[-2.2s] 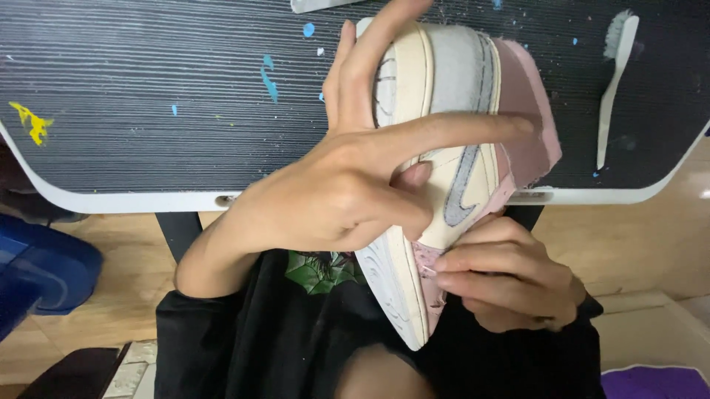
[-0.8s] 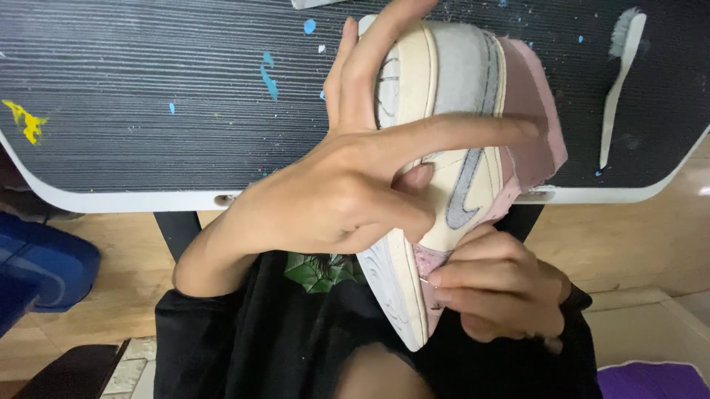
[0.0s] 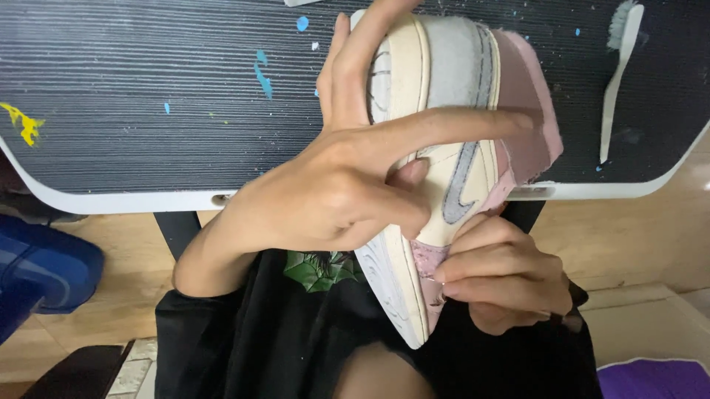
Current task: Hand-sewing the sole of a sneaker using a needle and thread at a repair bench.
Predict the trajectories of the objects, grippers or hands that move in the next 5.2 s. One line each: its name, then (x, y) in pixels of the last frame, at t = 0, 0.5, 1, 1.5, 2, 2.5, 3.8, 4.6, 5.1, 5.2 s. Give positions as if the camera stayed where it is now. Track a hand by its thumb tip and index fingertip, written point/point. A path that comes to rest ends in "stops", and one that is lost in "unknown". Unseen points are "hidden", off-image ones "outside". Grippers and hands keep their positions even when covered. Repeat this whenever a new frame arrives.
thin metal needle tool: (510, 305) (511, 304) (513, 301) (513, 301) (509, 307) (505, 307) (503, 306) (495, 310) stops
left hand: (412, 186)/(503, 136) (414, 182)/(505, 136) (411, 188)/(506, 136) (415, 192)/(503, 141) (409, 176)/(482, 189) (399, 164)/(461, 208) (406, 166)/(499, 139) (406, 177)/(496, 160) (407, 184)/(501, 149) (398, 183)/(501, 149)
right hand: (478, 300)/(448, 288) (476, 300)/(450, 285) (480, 301)/(453, 284) (482, 301)/(450, 292) (469, 308)/(443, 291) (464, 305)/(441, 293) (458, 302)/(438, 281) (460, 311)/(435, 285) (457, 307)/(431, 279) (467, 313)/(439, 285)

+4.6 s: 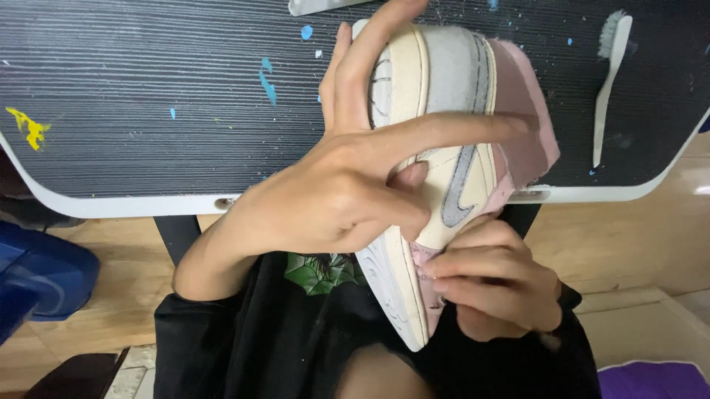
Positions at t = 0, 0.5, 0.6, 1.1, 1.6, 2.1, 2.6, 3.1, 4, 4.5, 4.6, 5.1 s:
thin metal needle tool: (495, 308) (493, 303) (497, 306) (496, 307) (494, 310) (488, 310) (486, 303) (488, 300) (506, 280) (497, 288) (511, 280) (511, 281)
left hand: (407, 179)/(494, 162) (408, 186)/(500, 151) (399, 184)/(500, 151) (399, 176)/(495, 162) (398, 180)/(495, 154) (405, 182)/(499, 145) (408, 169)/(496, 142) (405, 174)/(496, 149) (410, 178)/(499, 140) stops
right hand: (461, 310)/(436, 285) (458, 306)/(432, 279) (467, 311)/(439, 285) (461, 304)/(438, 287) (461, 309)/(437, 293) (451, 306)/(428, 289) (444, 291)/(428, 276) (451, 288)/(428, 271) (450, 272)/(441, 258) (451, 288)/(431, 256) (474, 288)/(446, 261) (473, 292)/(440, 264)

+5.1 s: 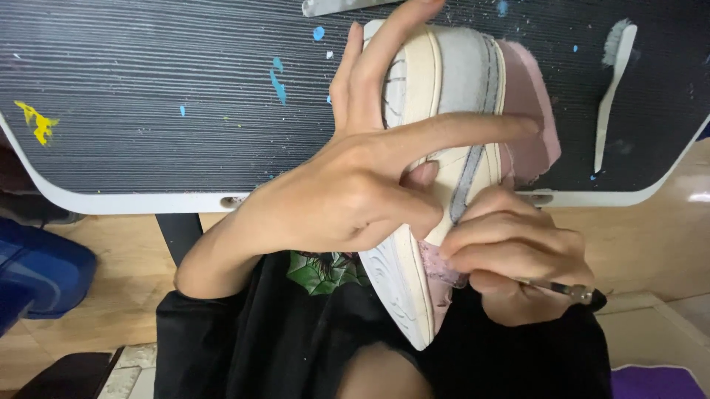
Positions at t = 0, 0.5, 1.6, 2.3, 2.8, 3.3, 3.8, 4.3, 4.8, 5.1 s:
thin metal needle tool: (519, 280) (513, 290) (501, 312) (519, 302) (518, 304) (518, 301) (514, 304) (510, 309) (507, 309) (513, 307)
left hand: (423, 174)/(507, 142) (425, 166)/(507, 142) (414, 170)/(510, 145) (414, 179)/(512, 144) (415, 169)/(506, 145) (421, 188)/(511, 141) (419, 169)/(508, 146) (419, 173)/(508, 146) (421, 179)/(508, 154) (422, 170)/(507, 142)
right hand: (482, 291)/(447, 264) (472, 296)/(445, 264) (469, 313)/(443, 279) (486, 306)/(455, 284) (486, 309)/(452, 288) (483, 304)/(452, 283) (478, 308)/(446, 284) (475, 308)/(445, 287) (467, 299)/(440, 286) (476, 312)/(448, 290)

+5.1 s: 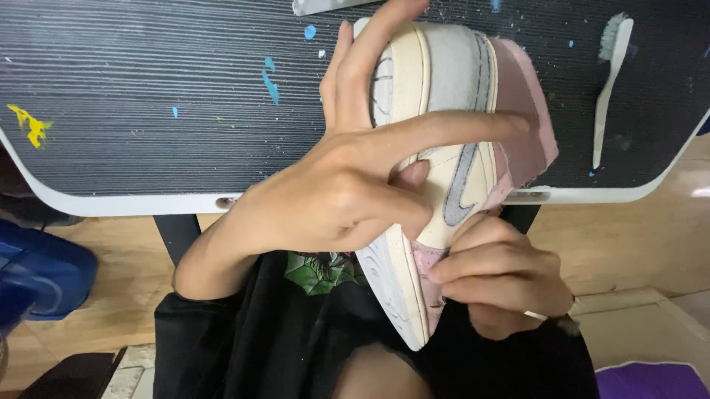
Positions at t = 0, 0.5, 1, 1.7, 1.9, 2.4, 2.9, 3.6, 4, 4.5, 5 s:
thin metal needle tool: (507, 305) (509, 305) (513, 303) (516, 302) (526, 303) (507, 303) (492, 300) (494, 292) stops
left hand: (415, 169)/(499, 139) (412, 187)/(500, 142) (419, 183)/(500, 146) (416, 175)/(498, 152) (420, 194)/(499, 143) (407, 165)/(497, 145) (412, 173)/(495, 154) (413, 178)/(501, 137) (418, 181)/(498, 134) (416, 179)/(499, 140) (418, 174)/(497, 132)
right hand: (470, 311)/(443, 288) (472, 308)/(446, 292) (475, 302)/(450, 289) (473, 296)/(454, 289) (494, 313)/(461, 293) (475, 316)/(443, 282) (458, 302)/(431, 268) (452, 295)/(428, 263) (457, 296)/(430, 260) stops

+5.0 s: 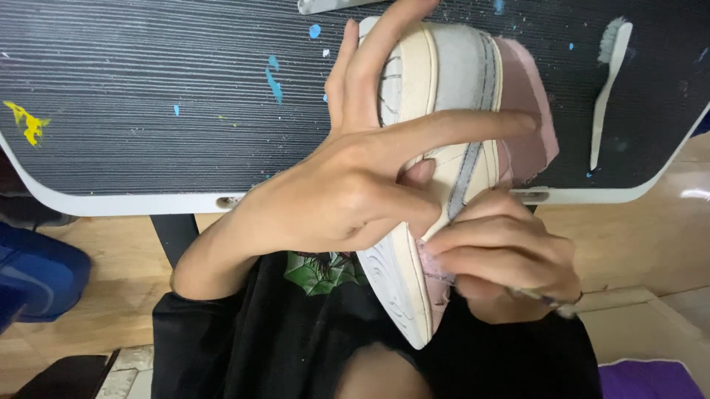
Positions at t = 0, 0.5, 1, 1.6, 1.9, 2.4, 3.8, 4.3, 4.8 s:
pink, cream and grey sneaker: (450, 170) (451, 170) (452, 171) (454, 171) (453, 171) (460, 171) (451, 212) (444, 206) (436, 215)
white toothbrush: (605, 91) (605, 91) (605, 91) (605, 91) (605, 91) (605, 91) (483, 275) (530, 201) (480, 236)
thin metal needle tool: (504, 286) (502, 288) (502, 286) (522, 281) (518, 281) (533, 283) (562, 251) (624, 215) (577, 232)
left hand: (426, 173)/(506, 132) (423, 182)/(506, 139) (416, 167)/(504, 145) (417, 173)/(508, 146) (418, 173)/(505, 142) (426, 171)/(513, 138) (426, 168)/(439, 195) (424, 155)/(450, 141) (432, 167)/(453, 157)
right hand: (466, 295)/(436, 259) (463, 294)/(438, 261) (463, 292)/(436, 260) (487, 290)/(451, 264) (481, 294)/(447, 268) (493, 291)/(459, 263) (474, 281)/(454, 245) (482, 245)/(473, 213) (482, 233)/(458, 203)

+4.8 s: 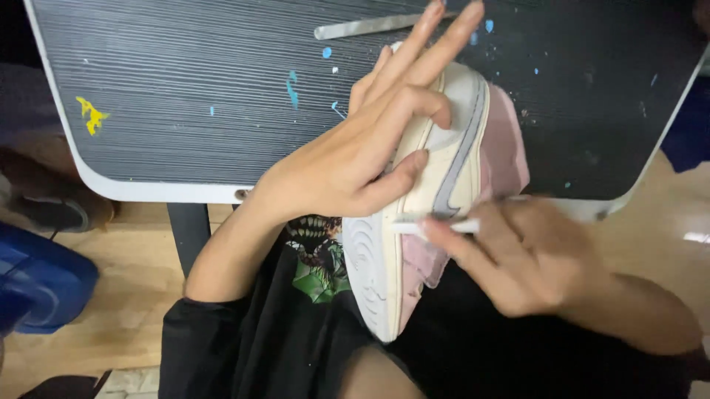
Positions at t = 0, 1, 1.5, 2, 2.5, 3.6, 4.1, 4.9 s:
pink, cream and grey sneaker: (427, 184) (439, 174) (445, 172) (443, 174) (442, 175) (434, 177) (428, 174) (443, 156)
white toothbrush: (472, 226) (490, 217) (491, 225) (492, 263) (629, 152) (608, 85) stops
thin metal needle tool: (560, 222) (560, 203) (555, 201) (540, 213) hidden hidden hidden (530, 222)
left hand: (423, 143)/(440, 133) (422, 137)/(445, 125) (425, 133)/(451, 127) (429, 135)/(451, 142) (430, 169)/(466, 142) unknown
right hand: (475, 228)/(452, 197) (466, 228)/(441, 217) (460, 248)/(452, 231) (467, 267)/(473, 260) (604, 160)/(616, 142) (518, 143)/(523, 128) (524, 144)/(518, 127) (532, 240)/(523, 241)

